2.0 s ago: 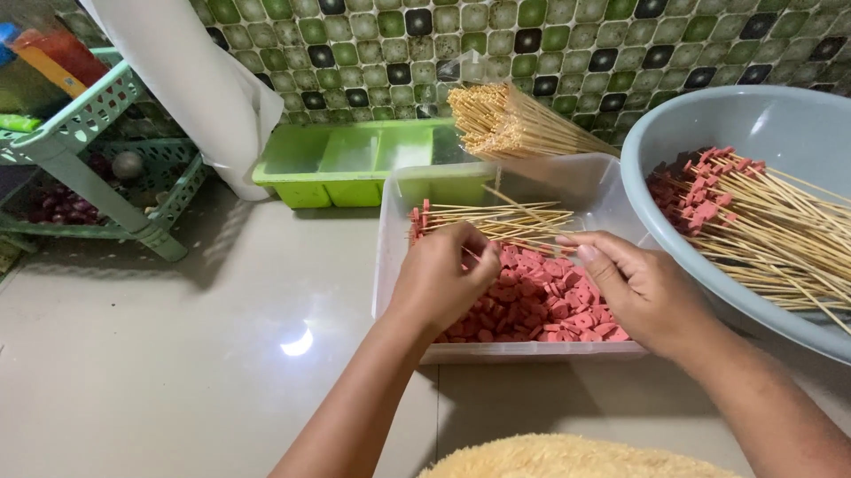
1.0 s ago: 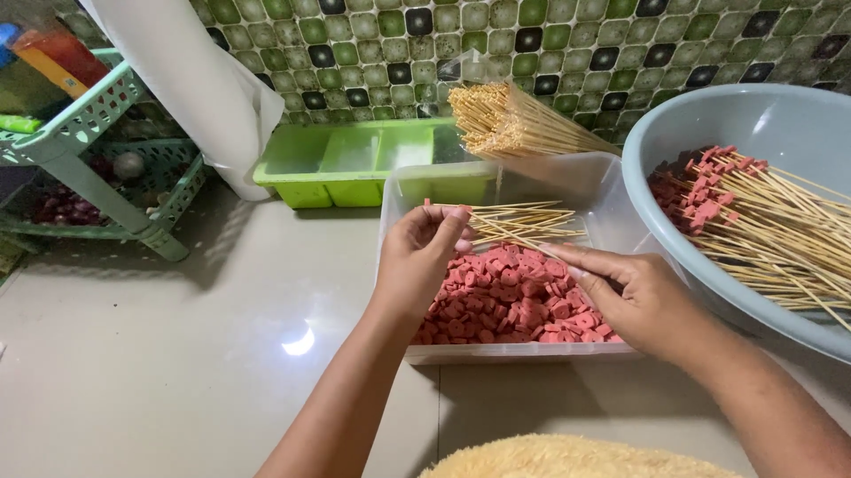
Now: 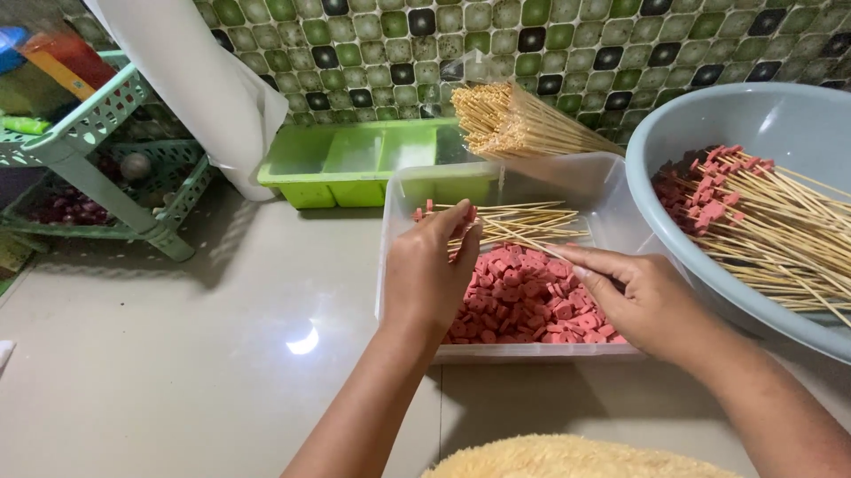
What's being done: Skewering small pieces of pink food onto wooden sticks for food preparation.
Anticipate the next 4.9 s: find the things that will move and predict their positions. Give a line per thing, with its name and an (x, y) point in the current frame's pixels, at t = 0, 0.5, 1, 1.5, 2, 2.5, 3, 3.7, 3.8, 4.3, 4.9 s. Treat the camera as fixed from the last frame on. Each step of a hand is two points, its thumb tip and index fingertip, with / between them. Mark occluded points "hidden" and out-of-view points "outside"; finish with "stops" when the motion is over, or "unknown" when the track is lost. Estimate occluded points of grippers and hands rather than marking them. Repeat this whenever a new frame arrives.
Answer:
wooden skewer: (531, 243) (530, 244) (518, 253) (498, 230) hidden hidden hidden hidden hidden hidden hidden
wooden skewer: hidden hidden hidden hidden hidden hidden hidden (454, 5) (495, 50) (631, 194) (522, 231)
left hand: (470, 232)/(461, 214) (475, 239)/(469, 218) (464, 239)/(467, 240) (423, 198)/(417, 211) (439, 125)/(434, 159) (456, 101)/(451, 101) (435, 98)/(447, 100) outside/(410, 0) (506, 153)/(515, 164) (522, 297)/(507, 266) (472, 301)/(466, 300)
right hand: (587, 284)/(557, 259) (588, 283)/(557, 258) (577, 278)/(552, 256) (580, 268)/(568, 230) (581, 271)/(568, 235) (584, 272)/(571, 239) (585, 272)/(572, 242) (587, 262)/(572, 244) (602, 230)/(564, 233) (621, 222)/(597, 216) (570, 274)/(551, 257)

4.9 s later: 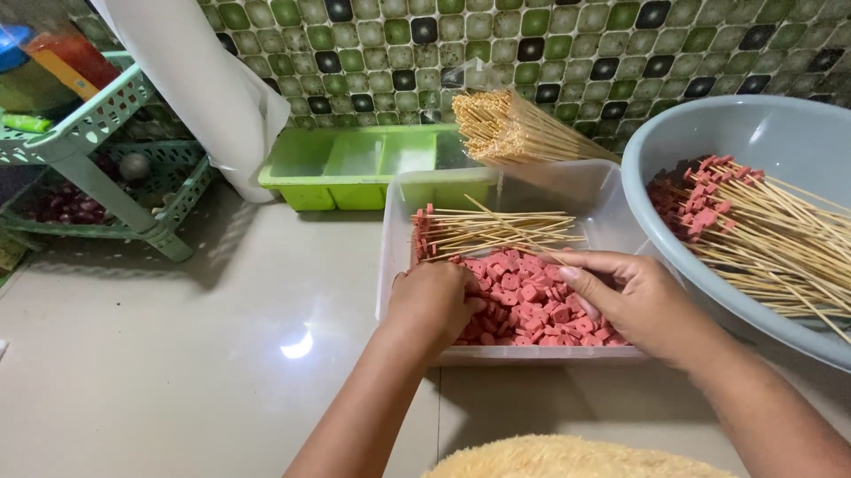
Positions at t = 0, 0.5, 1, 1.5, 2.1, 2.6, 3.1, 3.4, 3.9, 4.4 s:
wooden skewer: (524, 235) (524, 250) (510, 257) (511, 259) stops
left hand: (473, 304)/(467, 303) (466, 307)/(458, 317) (460, 243)/(457, 230) (444, 232)/(435, 217) (448, 232)/(435, 218) (445, 244)/(444, 219) (456, 253)/(450, 254) (456, 252)/(440, 233) (458, 256)/(452, 246) (465, 263)/(450, 236)
right hand: (571, 279)/(552, 262) (574, 281)/(546, 256) (567, 288)/(548, 269) (568, 289)/(548, 273) stops

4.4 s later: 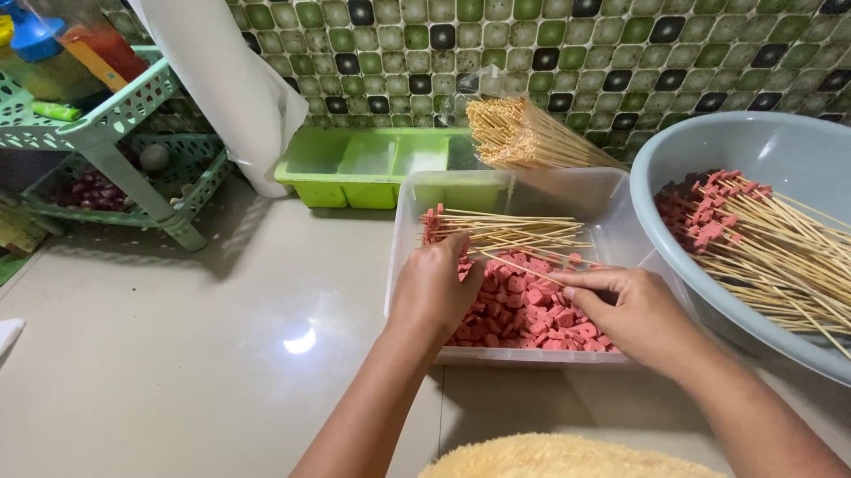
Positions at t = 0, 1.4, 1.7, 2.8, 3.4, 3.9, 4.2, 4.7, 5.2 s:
wooden skewer: (524, 268) (523, 262) (526, 266) (510, 237) (504, 235) (504, 233) (542, 210) (515, 207) (503, 235)
left hand: (475, 265)/(461, 238) (481, 272)/(454, 220) (478, 272)/(480, 226) (471, 253)/(473, 253) (469, 251)/(463, 256) (472, 253)/(461, 257) (467, 224)/(468, 234) (449, 209)/(447, 208) (447, 200)/(453, 204)
right hand: (572, 300)/(556, 284) (594, 302)/(558, 277) (597, 301)/(560, 279) (589, 281)/(575, 255) (592, 279)/(578, 257) (592, 278)/(580, 258) (590, 276)/(578, 260) (588, 285)/(573, 263) (584, 285)/(572, 263)

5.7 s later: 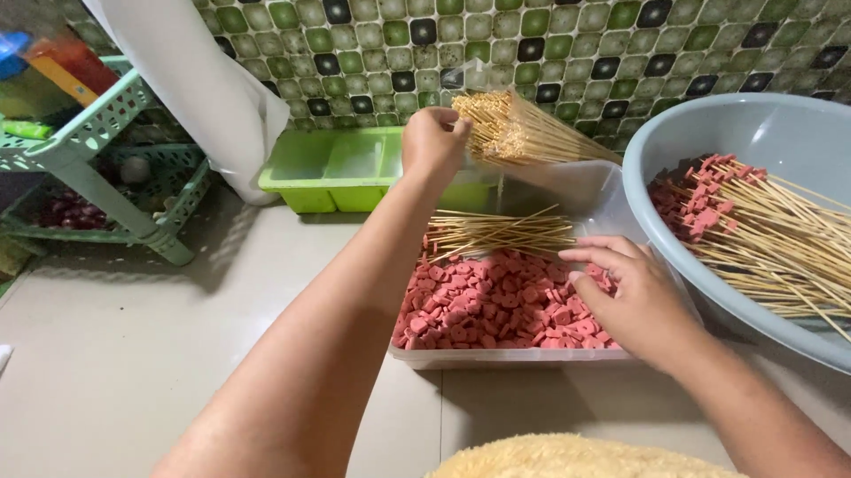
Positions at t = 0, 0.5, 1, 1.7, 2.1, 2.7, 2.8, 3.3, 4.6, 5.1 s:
wooden skewer: hidden (497, 118) (606, 228) (575, 178) (550, 212) (546, 220) (545, 221) (545, 214) (503, 256) (502, 257)
small pink food slice: hidden hidden hidden hidden hidden (498, 264) (495, 262) (459, 242) (431, 225) (428, 216)
left hand: (468, 126)/(459, 121) (436, 91)/(442, 86) (579, 271)/(574, 277) (493, 310)/(498, 301) (495, 307)/(497, 295) (493, 284)/(499, 257) (487, 279)/(496, 256) (452, 246)/(463, 240) (436, 233)/(426, 211) (432, 228)/(419, 201)
right hand: (576, 283)/(562, 263) (579, 280)/(566, 268) (636, 215)/(575, 242) (592, 248)/(569, 266) (574, 259)/(554, 281) (568, 265)/(557, 278) (566, 267)/(556, 280) (574, 256)/(548, 255) (563, 289)/(542, 279) (563, 291)/(542, 279)

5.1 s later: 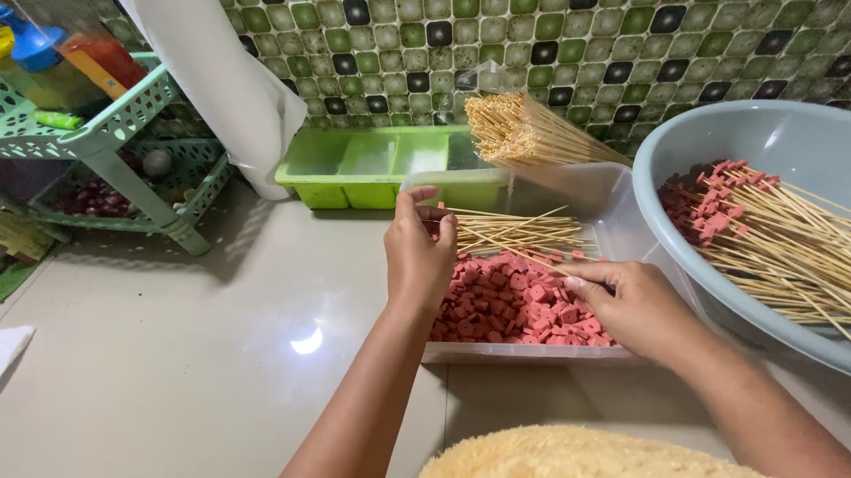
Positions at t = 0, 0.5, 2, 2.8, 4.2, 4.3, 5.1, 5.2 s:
wooden skewer: (515, 251) (518, 250) (507, 232) hidden hidden hidden hidden hidden
wooden skewer: hidden hidden hidden hidden (539, 212) (537, 215) (528, 225) (529, 226)
left hand: (446, 220)/(434, 193) (458, 228)/(450, 199) (457, 210)/(451, 215) (488, 132)/(483, 153) (516, 283)/(501, 274) (506, 293)/(491, 278) (495, 315)/(498, 301) (491, 316)/(495, 303)
right hand: (575, 285)/(554, 274) (579, 285)/(556, 274) (579, 272)/(584, 234) (581, 276)/(580, 244) (583, 265)/(570, 276) (583, 267)/(568, 277) (586, 273)/(567, 256) (590, 274)/(568, 253)

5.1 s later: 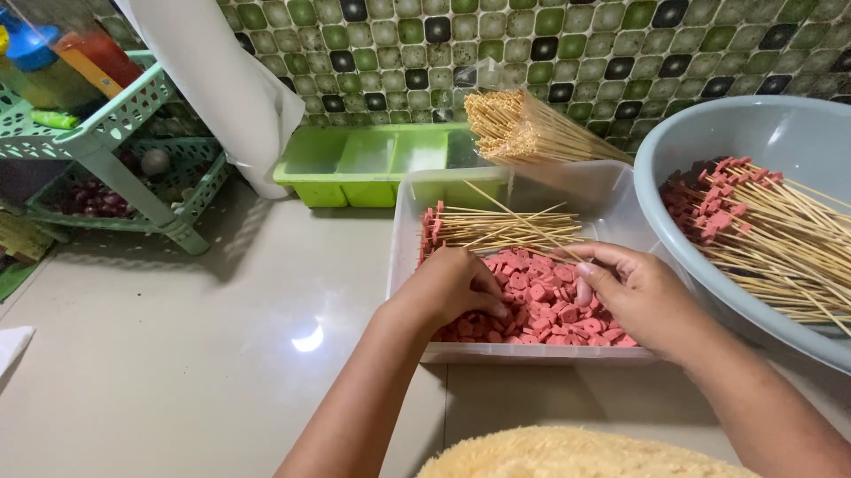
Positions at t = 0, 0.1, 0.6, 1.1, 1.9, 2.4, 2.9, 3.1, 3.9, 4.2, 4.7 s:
wooden skewer: (528, 224) (529, 225) (536, 222) (523, 232) (520, 239) (520, 242) (522, 245) (523, 244) (509, 237) (506, 235) hidden
small pink food slice: hidden hidden (495, 252) (464, 215) (456, 199) (459, 205) (462, 213) (464, 216) hidden hidden hidden
left hand: (494, 315)/(497, 301) (490, 316)/(494, 303) (494, 262)/(492, 256) (464, 221)/(468, 207) (453, 206)/(451, 188) (455, 222)/(459, 198) (464, 230)/(463, 204) (465, 231)/(467, 206) (431, 214)/(430, 215) (437, 208)/(438, 212) (463, 137)/(472, 151)
right hand: (586, 272)/(567, 255) (591, 273)/(569, 252) (588, 270)/(571, 251) (581, 277)/(567, 262) (579, 280)/(563, 269) (579, 281)/(566, 275) (579, 284)/(568, 275) (579, 283)/(567, 274) (586, 270)/(578, 244) (587, 269)/(575, 247) (587, 272)/(575, 261)

